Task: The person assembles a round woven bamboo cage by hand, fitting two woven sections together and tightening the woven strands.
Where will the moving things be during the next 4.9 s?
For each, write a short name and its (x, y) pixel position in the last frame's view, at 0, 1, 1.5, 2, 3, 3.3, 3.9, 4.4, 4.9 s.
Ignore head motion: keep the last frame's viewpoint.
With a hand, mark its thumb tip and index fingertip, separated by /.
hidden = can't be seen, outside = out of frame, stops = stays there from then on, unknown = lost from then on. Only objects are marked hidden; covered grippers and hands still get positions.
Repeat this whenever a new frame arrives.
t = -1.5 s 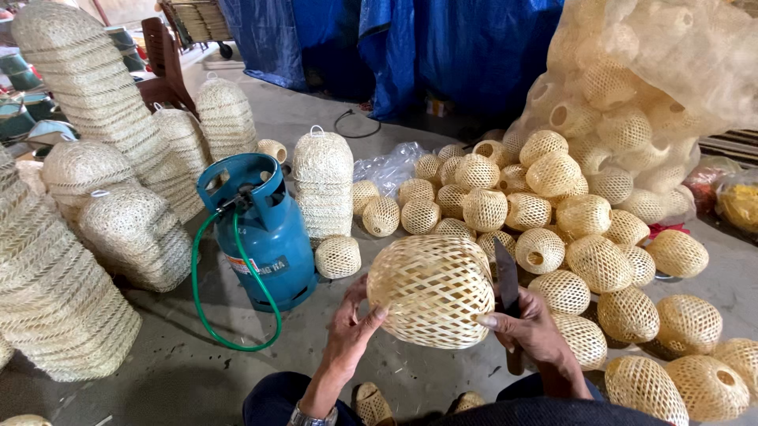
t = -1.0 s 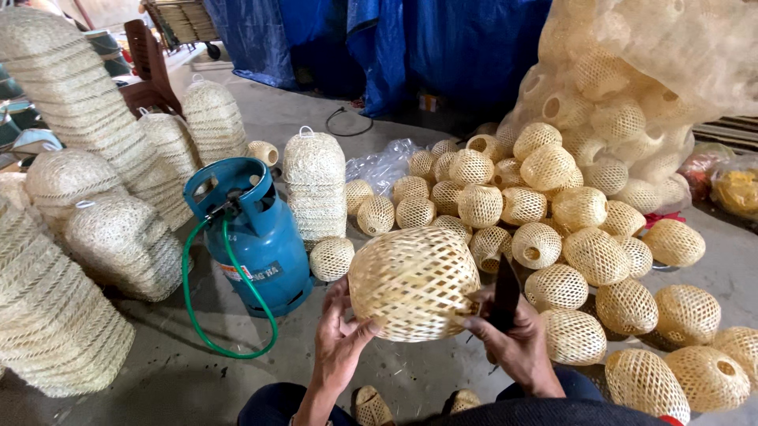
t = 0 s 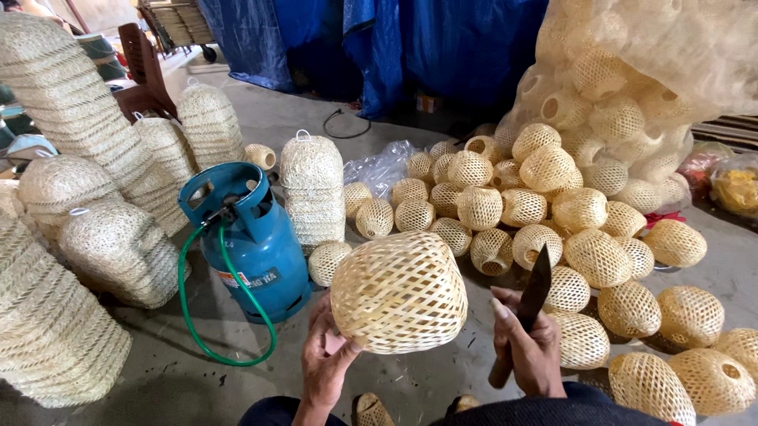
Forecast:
round woven bamboo cage: (399, 292) (402, 306) (419, 299) (425, 305) (427, 337) (426, 336) (412, 345) (413, 331) (429, 334)
knife with wooden handle: (523, 315) (497, 327) (493, 310) (497, 313) (500, 345) (500, 347) (497, 350) (671, 408) hidden
left hand: (357, 338)/(355, 322) (350, 341)/(360, 322) (381, 352)/(328, 293) (436, 374)/(398, 268) (394, 357)/(373, 285) (390, 325)/(375, 282) (388, 359)/(362, 283) (389, 358)/(358, 279) (399, 363)/(371, 282)
right hand: (501, 310)/(496, 297) (477, 319)/(468, 300) (469, 331)/(466, 321) (478, 342)/(473, 331) (481, 349)/(478, 298) (475, 352)/(476, 298) (493, 328)/(475, 315) (673, 376)/(653, 372) (687, 404)/(676, 400)

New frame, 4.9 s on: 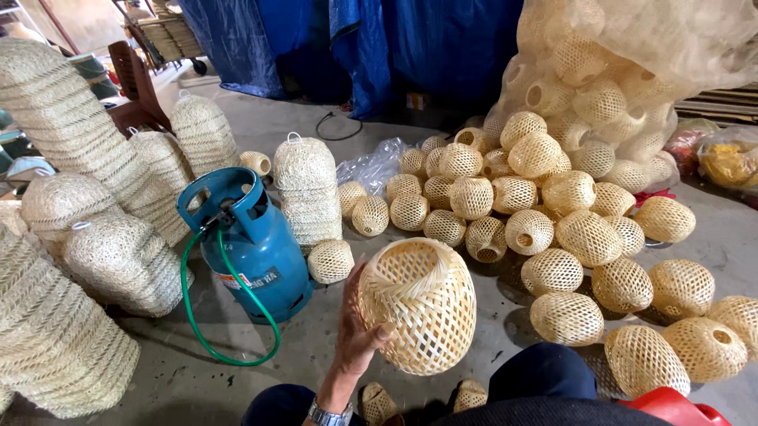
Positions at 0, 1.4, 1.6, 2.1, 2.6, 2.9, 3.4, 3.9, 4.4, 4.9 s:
round woven bamboo cage: (416, 305) (396, 278) (395, 278) (391, 280) (384, 284) (385, 301) (396, 308) (403, 308) (425, 322) (420, 320)
small dark snips: hidden (467, 351) (464, 348) (461, 344) (478, 346) (516, 315) hidden hidden hidden hidden
left hand: (387, 329)/(363, 263) (424, 331)/(337, 276) (423, 332)/(338, 277) (424, 328)/(337, 278) (413, 324)/(335, 273) (379, 332)/(334, 270) (363, 317)/(347, 268) (376, 324)/(355, 264) (391, 337)/(378, 267) (404, 375)/(351, 267)
right hand: (669, 365)/(659, 363) (450, 349)/(459, 306) (446, 346)/(462, 296) (447, 344)/(451, 301) (457, 349)/(459, 317) (514, 336)/(509, 326) (697, 338)/(673, 345) (682, 358)/(699, 367) (530, 356)/(538, 277) (451, 376)/(485, 257)

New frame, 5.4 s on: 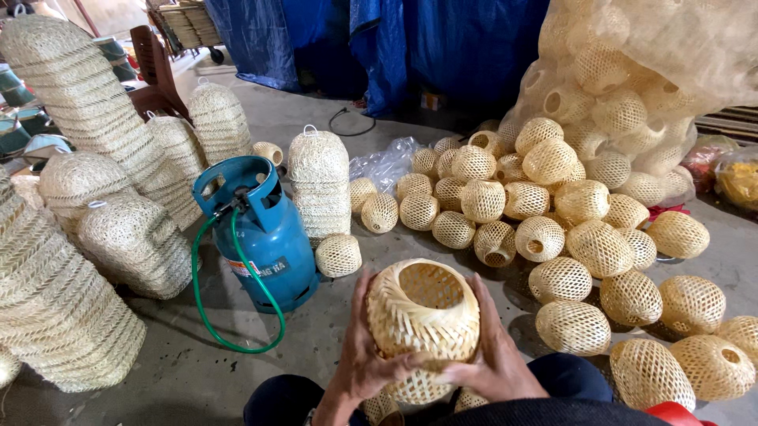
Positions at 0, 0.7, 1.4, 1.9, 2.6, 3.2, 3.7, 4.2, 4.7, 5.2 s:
round woven bamboo cage: (423, 329) (420, 320) (406, 329) (402, 331) (396, 324) (389, 333) (394, 340) (391, 342) (395, 344) (404, 324)
left hand: (411, 360)/(364, 268) (406, 349)/(364, 262) (386, 350)/(352, 263) (372, 342)/(361, 267) (374, 344)/(352, 267) (344, 340)/(357, 281) (335, 347)/(364, 294) (331, 348)/(357, 299) (336, 351)/(357, 279) (373, 361)/(356, 266)
right hand: (445, 375)/(477, 275) (436, 345)/(466, 256) (447, 348)/(463, 256) (430, 350)/(454, 252) (414, 379)/(442, 267) (456, 314)/(442, 267) (445, 332)/(439, 271) (427, 362)/(438, 279) (422, 378)/(439, 275) (415, 377)/(464, 278)

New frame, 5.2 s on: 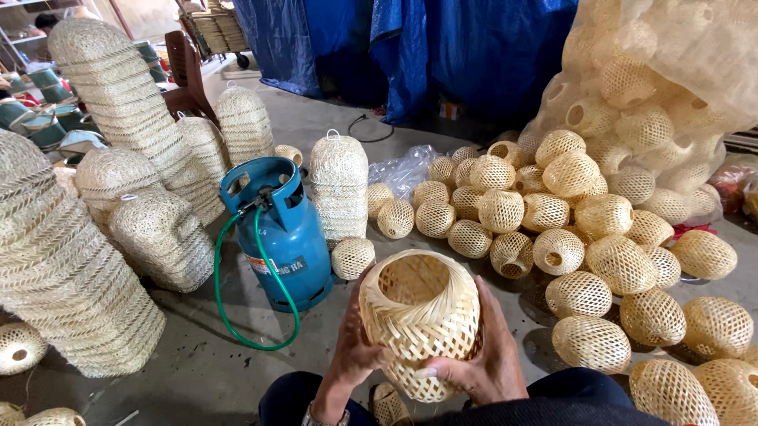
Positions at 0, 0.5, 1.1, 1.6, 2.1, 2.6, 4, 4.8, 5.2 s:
round woven bamboo cage: (419, 323) (421, 328) (423, 325) (422, 328) (424, 335) (430, 346) (444, 345) (459, 311) (464, 311)
left hand: (389, 355)/(374, 266) (387, 344)/(370, 266) (406, 342)/(375, 265) (409, 345)/(380, 268) (398, 352)/(388, 270) (403, 354)/(401, 289) (424, 358)/(393, 280) (423, 335)/(407, 295) (434, 323)/(420, 298)
right hand: (429, 373)/(479, 283) (435, 356)/(475, 275) (439, 350)/(473, 277) (447, 365)/(483, 273) (469, 374)/(481, 264) (461, 364)/(475, 266) (482, 356)/(493, 267) (528, 328)/(503, 296) (526, 317)/(510, 286)

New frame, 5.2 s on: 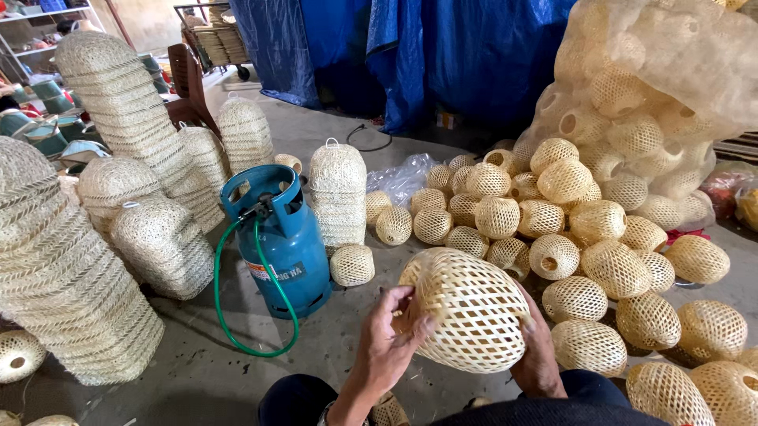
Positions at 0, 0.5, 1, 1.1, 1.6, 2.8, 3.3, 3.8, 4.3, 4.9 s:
round woven bamboo cage: (464, 309) (471, 310) (478, 315) (477, 315) (473, 298) (423, 266) (411, 263) (404, 265) (404, 266) (417, 280)
left hand: (435, 319)/(421, 296) (443, 331)/(430, 307) (430, 320)/(436, 303) (430, 320)/(434, 304) (432, 324)/(437, 309) (421, 320)/(418, 305) (417, 327)/(407, 309) (421, 331)/(414, 314) (430, 342)/(417, 312) (415, 341)/(405, 304)
right hand: (526, 315)/(509, 285) (537, 313)/(517, 277) (541, 322)/(530, 275) (538, 318)/(528, 274) (540, 262)/(506, 245) (432, 357)/(440, 315) (441, 348)/(446, 325) (448, 341)/(447, 328) (449, 339)/(450, 329) (436, 362)/(433, 333)

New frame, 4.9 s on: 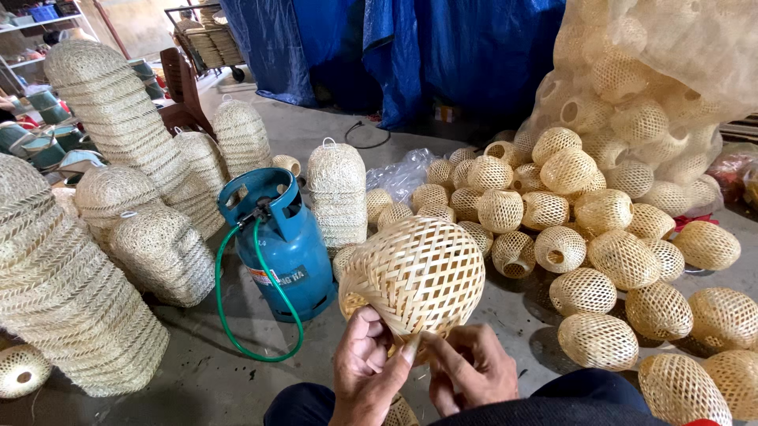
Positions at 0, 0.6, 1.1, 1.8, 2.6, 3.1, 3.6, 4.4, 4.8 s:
round woven bamboo cage: (411, 282) (405, 293) (398, 290) (393, 290) (381, 283) (377, 284) (376, 283) (383, 283) (384, 281)
left hand: (410, 346)/(399, 308) (396, 358)/(392, 311) (406, 360)/(391, 320) (404, 356)/(387, 318) (396, 346)/(379, 308) stops
right hand: (434, 366)/(429, 336) (432, 370)/(418, 338) (427, 365)/(422, 337) (419, 374)/(414, 337) (412, 365)/(411, 328) (419, 346)/(418, 320) (419, 356)/(417, 323) (429, 358)/(422, 327) (428, 355)/(423, 328)

